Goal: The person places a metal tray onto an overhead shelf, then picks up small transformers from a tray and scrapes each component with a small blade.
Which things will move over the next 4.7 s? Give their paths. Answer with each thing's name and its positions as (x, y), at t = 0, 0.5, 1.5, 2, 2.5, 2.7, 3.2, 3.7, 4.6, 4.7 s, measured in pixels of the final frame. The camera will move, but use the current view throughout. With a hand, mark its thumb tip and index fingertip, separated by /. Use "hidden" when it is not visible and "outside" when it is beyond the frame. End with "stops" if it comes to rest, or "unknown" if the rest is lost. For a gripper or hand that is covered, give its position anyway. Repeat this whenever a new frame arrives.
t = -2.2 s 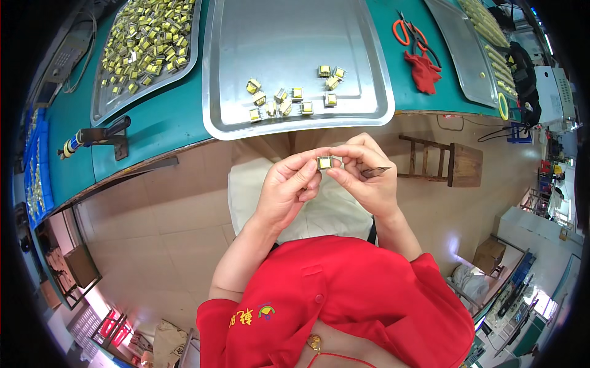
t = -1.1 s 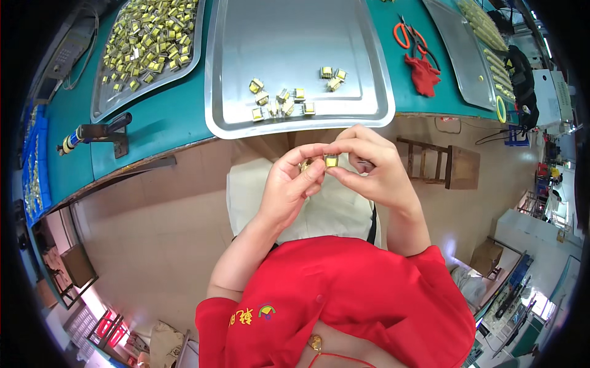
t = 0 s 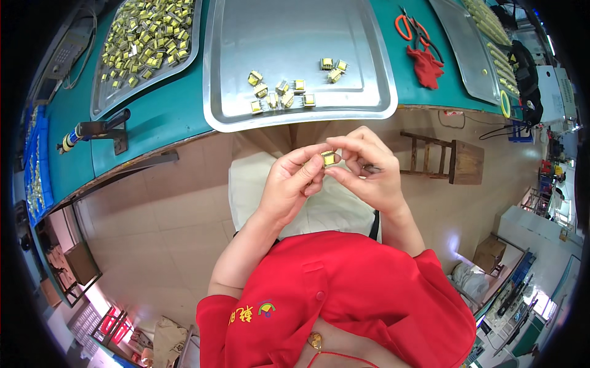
small metal blade: (372, 168) (375, 163) hidden hidden (386, 147) (382, 154) (382, 158) (378, 155) (367, 173) (372, 167)
small yellow transformer: (329, 158) (326, 157) (176, 51) (132, 50) hidden hidden hidden hidden hidden hidden
small yellow transformer: (335, 75) (335, 75) (365, 88) (368, 110) (343, 156) (333, 161) (331, 163) (326, 156) (324, 161) (322, 161)
left hand: (317, 157)/(329, 145) (315, 156)/(332, 145) (166, 57)/(174, 47) (132, 40)/(122, 42) (334, 168)/(344, 143) (324, 168)/(327, 148) (322, 172)/(323, 148) (319, 168)/(319, 144) (313, 160)/(324, 141) (310, 158)/(323, 141)
right hand: (331, 170)/(331, 144) (335, 165)/(334, 145) (365, 99)/(370, 86) (369, 117)/(371, 103) (341, 159)/(336, 141) (338, 167)/(333, 142) (338, 169)/(337, 148) (334, 163)/(333, 142) (327, 174)/(326, 150) (329, 171)/(330, 146)

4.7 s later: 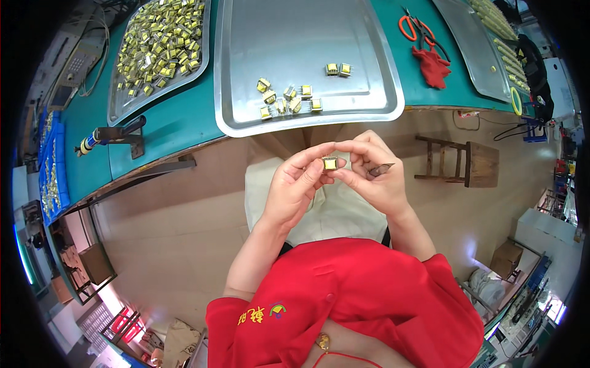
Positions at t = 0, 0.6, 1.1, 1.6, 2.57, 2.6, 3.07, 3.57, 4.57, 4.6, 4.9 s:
small metal blade: (381, 169) (382, 142) (365, 80) (381, 169) (385, 166) (385, 166) (385, 165) (384, 166) (373, 167) (380, 165) (385, 165)
small yellow transformer: (330, 164) (323, 151) (318, 173) (315, 175) (308, 178) (308, 178) (307, 176) (307, 175) (304, 171) (297, 163) (144, 66)
small yellow transformer: (345, 69) (345, 69) (343, 116) (339, 170) (337, 165) (337, 165) (337, 163) (336, 160) (311, 151) (300, 143) (134, 49)
left hand: (318, 161)/(332, 145) (312, 151)/(325, 138) (314, 152)/(331, 148) (330, 171)/(338, 157) (330, 175)/(328, 153) (330, 175)/(328, 153) (330, 174)/(328, 153) (330, 171)/(328, 149) (299, 155)/(318, 141) (288, 143)/(308, 128) (122, 57)/(128, 45)
right hand: (338, 174)/(338, 149) (342, 148)/(342, 119) (363, 87)/(363, 74) (350, 180)/(342, 155) (342, 176)/(342, 157) (342, 176)/(342, 157) (342, 175)/(342, 154) (341, 171)/(342, 152) (337, 170)/(336, 147) (344, 167)/(343, 146) (353, 160)/(351, 151)

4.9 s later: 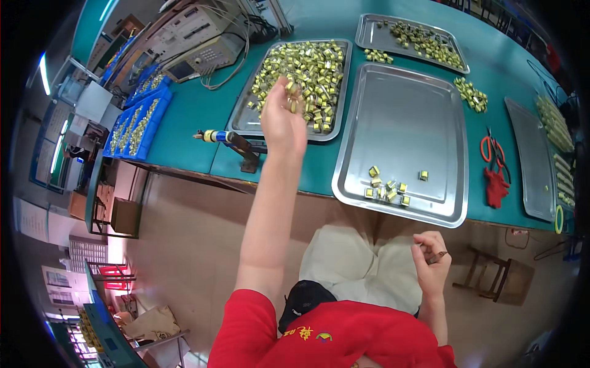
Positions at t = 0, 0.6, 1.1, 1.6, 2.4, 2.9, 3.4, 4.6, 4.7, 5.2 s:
small metal blade: (436, 258) (493, 266) (500, 295) (498, 303) (506, 300) (478, 237) (460, 209) (431, 250) stops
small yellow transformer: (423, 175) (423, 175) (423, 175) (423, 175) (423, 175) (423, 175) (420, 214) (405, 249) (405, 249) (400, 242)
left hand: (281, 88)/(286, 80) outside (129, 359)/(136, 360) outside/(148, 366) (168, 362)/(165, 356) (343, 226)/(345, 201) (383, 249)/(389, 225) (397, 255)/(403, 239) (397, 256)/(403, 238) (395, 245)/(401, 233)
right hand: (415, 248)/(416, 240) (508, 333)/(521, 321) unknown

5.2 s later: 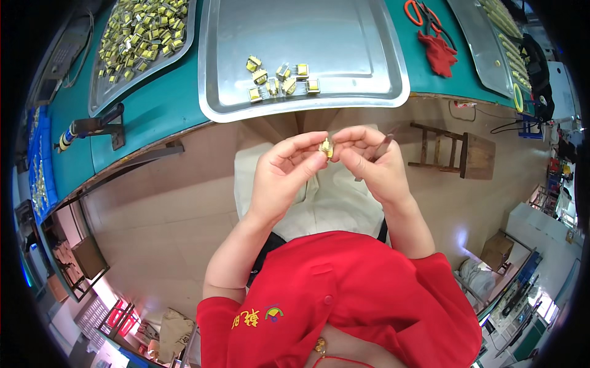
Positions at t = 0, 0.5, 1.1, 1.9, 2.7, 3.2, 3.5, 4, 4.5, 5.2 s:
small metal blade: (380, 150) (379, 155) (382, 151) (385, 146) (382, 150) (387, 155) (348, 105) (410, 96) (391, 155) (386, 143)
small yellow transformer: (326, 148) (324, 153) (299, 158) (301, 158) (302, 161) (302, 166) (301, 168) (301, 167) (322, 166) (320, 159)
small yellow transformer: (313, 86) (313, 86) (312, 86) (343, 146) (334, 151) (333, 145) (322, 146) (304, 148) (327, 153) hidden
small yellow transformer: (302, 71) (302, 71) (302, 71) (302, 71) (302, 71) (302, 71) (302, 71) (354, 96) (359, 153) (338, 153)
left hand: (321, 156)/(324, 135) (313, 154)/(327, 139) (285, 146)/(308, 142) (340, 160)/(337, 139) (337, 162)/(329, 140) (320, 147)/(331, 131) (309, 147)/(322, 133) (313, 147)/(321, 131) (355, 165)/(352, 144) (332, 159)/(328, 133)
right hand: (341, 152)/(335, 138) (335, 161)/(334, 142) (323, 89)/(318, 70) (357, 139)/(345, 133) (348, 146)/(341, 133) (342, 156)/(343, 135) (344, 116)/(340, 93) (359, 106)/(350, 92) (370, 154)/(351, 141) (344, 155)/(331, 144)

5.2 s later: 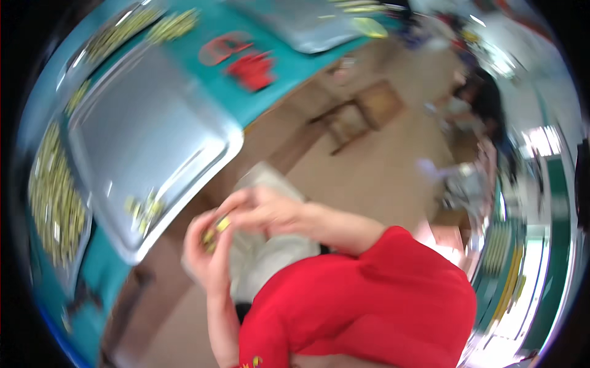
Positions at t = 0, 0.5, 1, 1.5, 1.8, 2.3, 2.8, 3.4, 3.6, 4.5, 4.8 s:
small metal blade: (247, 189) (239, 186) (216, 186) (194, 185) (185, 182) (172, 175) (160, 169) (206, 164) (205, 167) (182, 177) hidden
small yellow transformer: (209, 241) hidden hidden hidden hidden hidden (116, 264) hidden hidden hidden hidden
small yellow transformer: (222, 224) (211, 215) (218, 218) (191, 230) (190, 236) (195, 245) (96, 250) hidden hidden hidden hidden
left hand: (225, 230)/(208, 214) (195, 217)/(192, 202) (199, 216)/(203, 191) (187, 226)/(187, 206) (180, 237)/(183, 223) (185, 247)/(187, 234) (95, 253)/(89, 241) (90, 251)/(79, 244) (208, 278)/(207, 265) (232, 300)/(234, 297) (213, 304)/(204, 298)
right hand: (229, 221)/(218, 218) (217, 227)/(220, 214) (228, 229)/(224, 212) (197, 202)/(191, 190) (142, 210)/(141, 192) (143, 205)/(140, 204) (158, 170)/(152, 163) (198, 158)/(191, 155) (200, 162)/(191, 158) (188, 174)/(175, 167) (199, 170)/(190, 165)

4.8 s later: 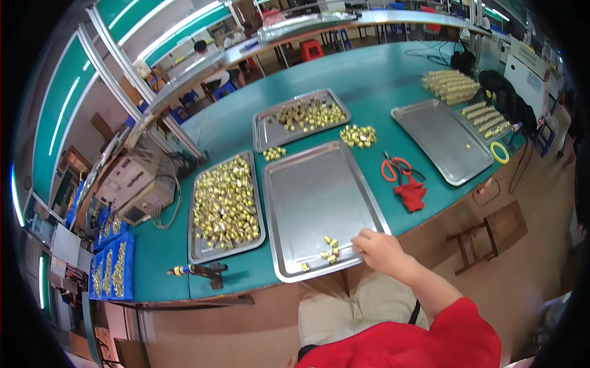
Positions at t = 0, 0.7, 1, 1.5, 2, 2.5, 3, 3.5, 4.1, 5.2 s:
small metal blade: hidden hidden hidden hidden hidden (389, 272) (390, 276) (388, 279) (387, 279) (379, 287)
small yellow transformer: (334, 244) (334, 244) (334, 244) (334, 244) (346, 251) (352, 282) (354, 285) (353, 291) (352, 291) (347, 285)
left hand: (290, 345)/(285, 338) (294, 353)/(297, 351) (281, 347)/(286, 349) (341, 295)/(349, 284) (337, 287)/(336, 273) (351, 289)/(349, 275) (353, 293)/(350, 278) (353, 300)/(349, 287) (355, 300)/(348, 289) (348, 290)/(347, 279)
right hand: (359, 249)/(355, 244) (337, 317)/(348, 316) (359, 308)/(362, 305) (360, 244)/(355, 236) (354, 252)/(352, 243) (363, 288)/(358, 272) (364, 289)/(359, 275) (363, 294)/(358, 281) (362, 295)/(357, 282) (358, 292)/(351, 277)

